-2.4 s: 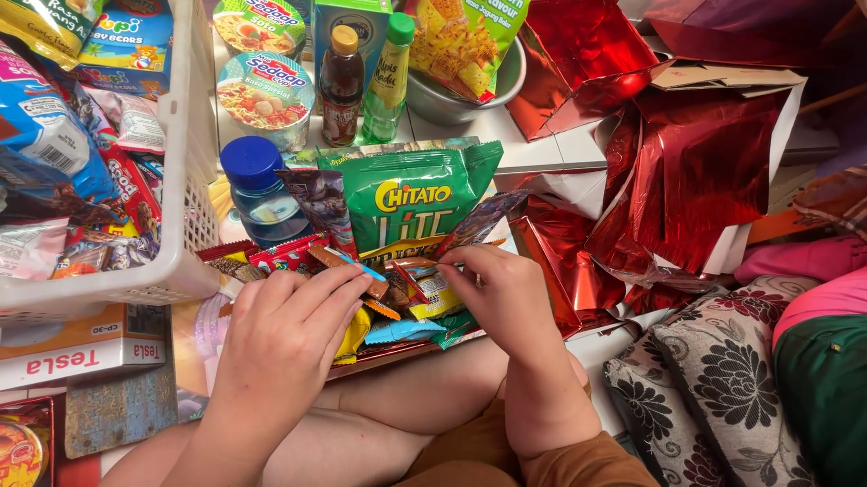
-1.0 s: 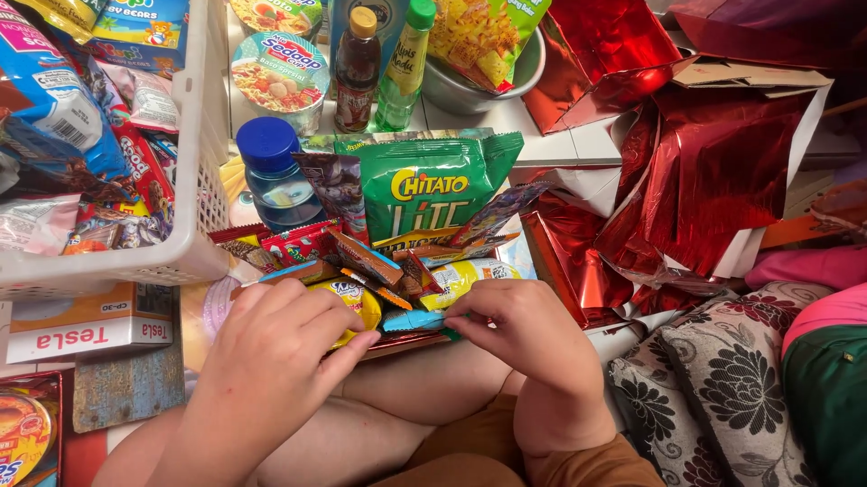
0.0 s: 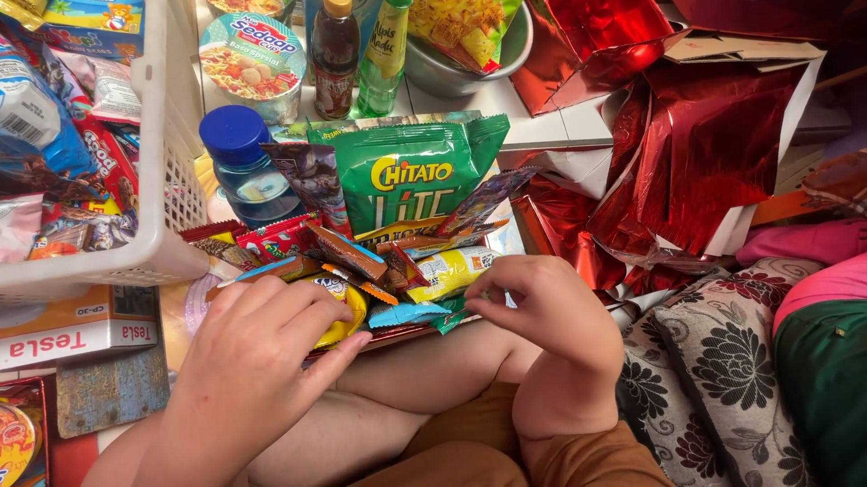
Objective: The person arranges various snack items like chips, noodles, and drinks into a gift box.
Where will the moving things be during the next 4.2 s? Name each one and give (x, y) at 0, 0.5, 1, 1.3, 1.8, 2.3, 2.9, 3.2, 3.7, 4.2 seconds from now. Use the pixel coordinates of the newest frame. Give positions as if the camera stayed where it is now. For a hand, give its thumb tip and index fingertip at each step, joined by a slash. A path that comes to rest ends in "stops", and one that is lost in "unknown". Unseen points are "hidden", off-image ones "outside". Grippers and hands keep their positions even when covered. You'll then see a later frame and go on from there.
yellow snack packet: (336, 308) (337, 309) (337, 321) (338, 320) (342, 317) (341, 316) (322, 316) (306, 312) (300, 319) (291, 318)
yellow and white snack packet: (451, 272) (451, 272) (451, 272) (451, 272) (451, 272) (451, 272) (442, 282) (437, 288) (428, 298) hidden
light blue snack packet: (406, 315) (406, 315) (406, 315) (406, 315) (406, 315) (406, 315) (406, 315) (406, 326) (391, 330) hidden
left hand: (359, 335)/(339, 323) (353, 337)/(341, 309) (367, 324)/(352, 258) (373, 323)/(354, 257) (373, 323)/(358, 260) (372, 322)/(357, 262) (317, 335)/(316, 294) (295, 357)/(277, 319) (275, 368)/(264, 340) (241, 298)/(249, 271)
right hand: (478, 308)/(478, 299) (465, 321)/(458, 295) (439, 258)/(439, 245) (446, 258)/(444, 241) (494, 204)/(526, 157) (507, 194)/(511, 191) (392, 304)/(382, 276) (404, 324)/(401, 306) (406, 325)/(400, 319) (337, 294)/(329, 279)

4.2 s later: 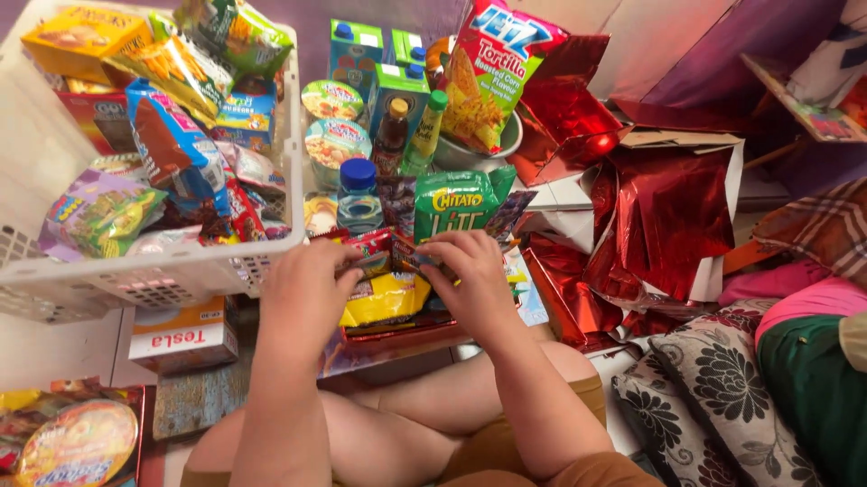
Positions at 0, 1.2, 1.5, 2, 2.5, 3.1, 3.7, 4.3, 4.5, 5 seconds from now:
left hand: (355, 278)/(359, 262) (335, 276)/(346, 262) (317, 260)/(329, 237) (322, 259)/(336, 237) (332, 263)/(344, 248) (334, 269)/(342, 256) (332, 276)/(341, 261) (338, 281)/(337, 263) (350, 305)/(347, 279) (387, 316)/(394, 285)
right hand: (420, 266)/(418, 253) (387, 267)/(386, 258) (372, 241)/(366, 237) (381, 217)/(375, 216) (412, 204)/(408, 166) (422, 255)/(421, 247) (442, 281)/(438, 276) (445, 282)/(441, 275) (451, 307)/(450, 294) (453, 293)/(449, 294)

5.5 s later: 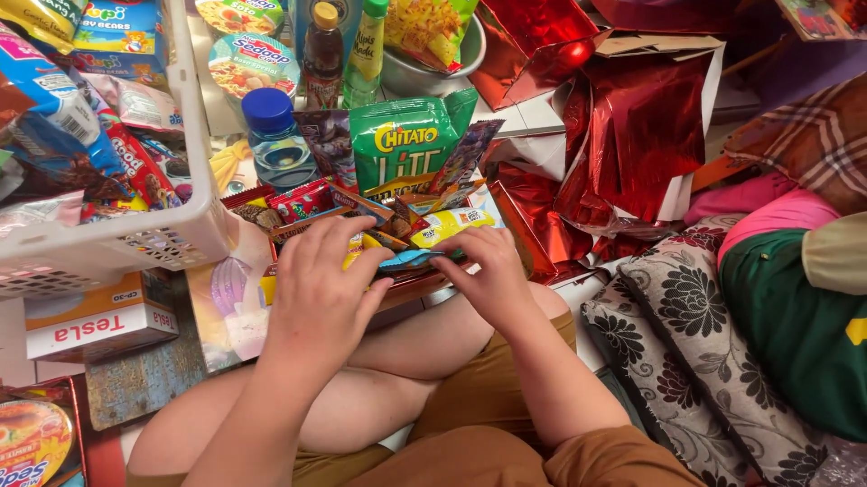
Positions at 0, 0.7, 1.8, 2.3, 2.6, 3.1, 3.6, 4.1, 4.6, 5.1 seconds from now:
yellow snack packet: (355, 252) (292, 282) (358, 259) (352, 267) (347, 264) (342, 265) (329, 270) stops
brown wafer bar with blue ends: (301, 227) (301, 227) hidden (335, 225) (336, 221) (329, 223) (325, 225) (316, 230) stops
left hand: (389, 281)/(386, 253) (402, 262)/(397, 258) (367, 264)/(353, 232) (350, 268)/(335, 237) (338, 266)/(328, 235) (336, 267)/(324, 240) (336, 260)/(327, 230) (292, 250)/(303, 213) (273, 248)/(285, 227) (283, 248)/(291, 229)
right hand: (432, 261)/(435, 251) (468, 242)/(467, 235) (446, 213)/(443, 199) (434, 210)/(417, 194) (437, 208)/(412, 182) (395, 220)/(395, 210) (362, 209)/(369, 205) (360, 219)/(367, 199) (368, 221)/(364, 191) (399, 247)/(403, 246)

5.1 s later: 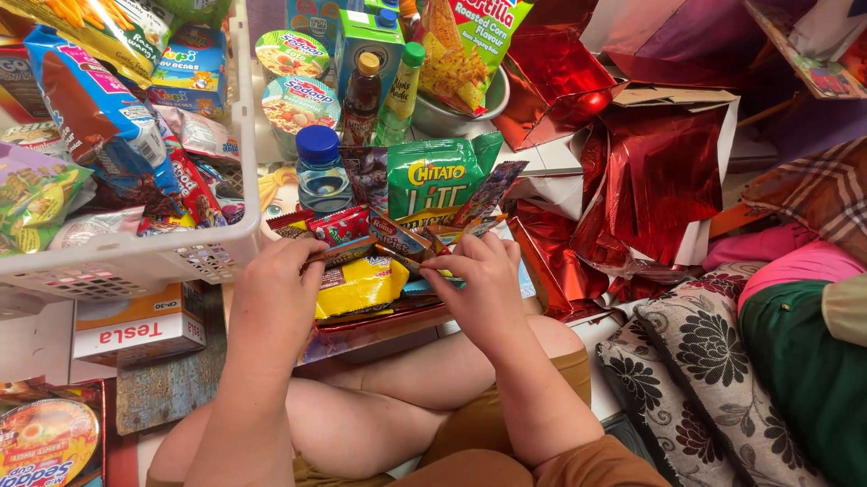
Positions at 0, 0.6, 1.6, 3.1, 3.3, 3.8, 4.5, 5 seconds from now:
yellow snack packet: (360, 287) (365, 283) (375, 279) (343, 294) (342, 292) (343, 294) (360, 296) (369, 282)
yellow and white snack packet: (481, 254) (481, 254) (462, 251) (465, 260) (465, 260) (465, 260) (457, 260) (448, 260)
left hand: (317, 265)/(325, 248) (362, 292)/(361, 258) (363, 301)/(368, 270) (324, 330)/(312, 331) (321, 329)/(314, 330) (320, 329)/(316, 330) (354, 312)/(336, 283) (370, 307)/(358, 281)
right hand: (422, 269)/(426, 268) (432, 262)/(441, 236) (442, 288)/(441, 283) (501, 279)/(502, 268) (503, 279)/(503, 270) (503, 280)/(503, 272) (494, 263)/(489, 250) (484, 264)/(475, 252)

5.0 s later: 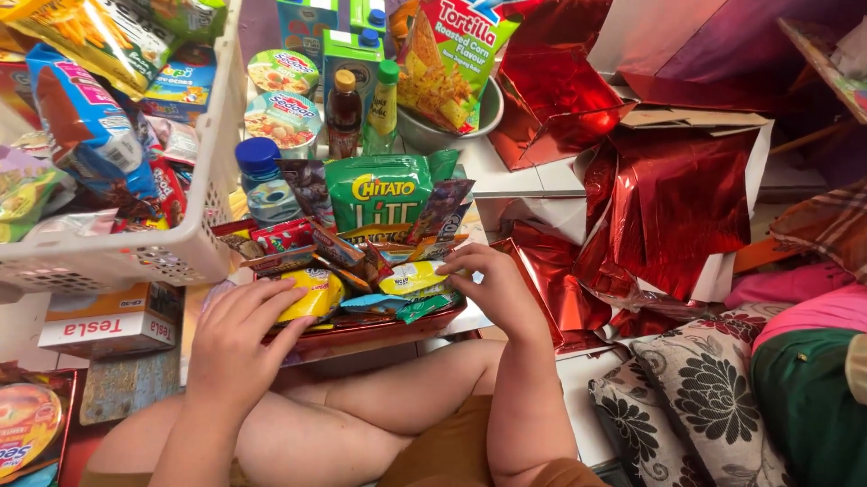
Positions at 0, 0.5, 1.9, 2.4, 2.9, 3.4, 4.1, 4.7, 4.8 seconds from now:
yellow snack packet: (309, 294) (316, 287) (280, 298) (280, 298) (280, 298) (322, 293) (317, 294) (303, 297) (302, 299)
left hand: (307, 319)/(299, 292) (348, 304)/(344, 273) (388, 241)/(384, 238) (384, 247)/(381, 246) (381, 247)/(391, 241) (356, 284)/(349, 261) (337, 292)/(332, 267) (312, 321)/(303, 287) (307, 319)/(304, 288)
right hand: (448, 285)/(439, 271) (463, 243)/(468, 223) (460, 241)/(464, 229) (440, 256)/(440, 242) (443, 254)/(442, 238) (451, 274)/(453, 263) (432, 273)/(427, 272) (424, 319)/(421, 308) (429, 314)/(425, 309)

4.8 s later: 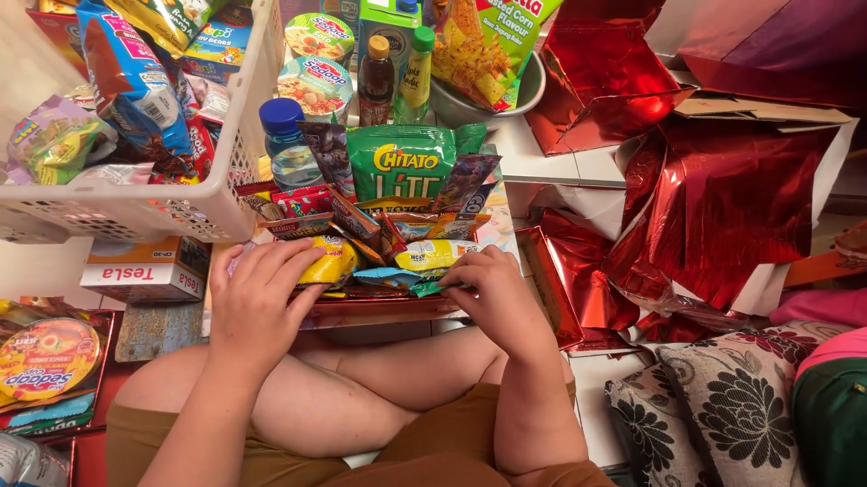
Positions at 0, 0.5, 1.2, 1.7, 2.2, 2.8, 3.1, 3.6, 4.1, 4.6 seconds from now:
yellow snack packet: (322, 261) (326, 266) (332, 268) (335, 273) (334, 274) (344, 272) stops
yellow and white snack packet: (433, 254) (427, 256) (417, 264) (409, 271) (422, 267) (443, 262) stops
brown wafer bar with blue ends: (354, 218) (354, 218) (354, 218) (354, 218) (354, 218) (357, 227) (359, 226) (365, 234) hidden hidden
left hand: (325, 282)/(324, 250) (353, 292)/(332, 238) (365, 281)/(332, 224) (374, 285)/(348, 233) (359, 271)/(352, 246) (341, 244)/(346, 234) (343, 238)/(347, 231) (348, 221)/(357, 215) (378, 203)/(378, 198) (385, 193)/(382, 189)
right hand: (447, 292)/(443, 288) (413, 285)/(414, 269) (403, 284)/(396, 249) (402, 285)/(394, 247) (430, 278)/(425, 269) (387, 276)/(386, 269) (381, 278)/(381, 273) (407, 255)/(414, 238) (437, 248)/(431, 233) (485, 231)/(479, 221)

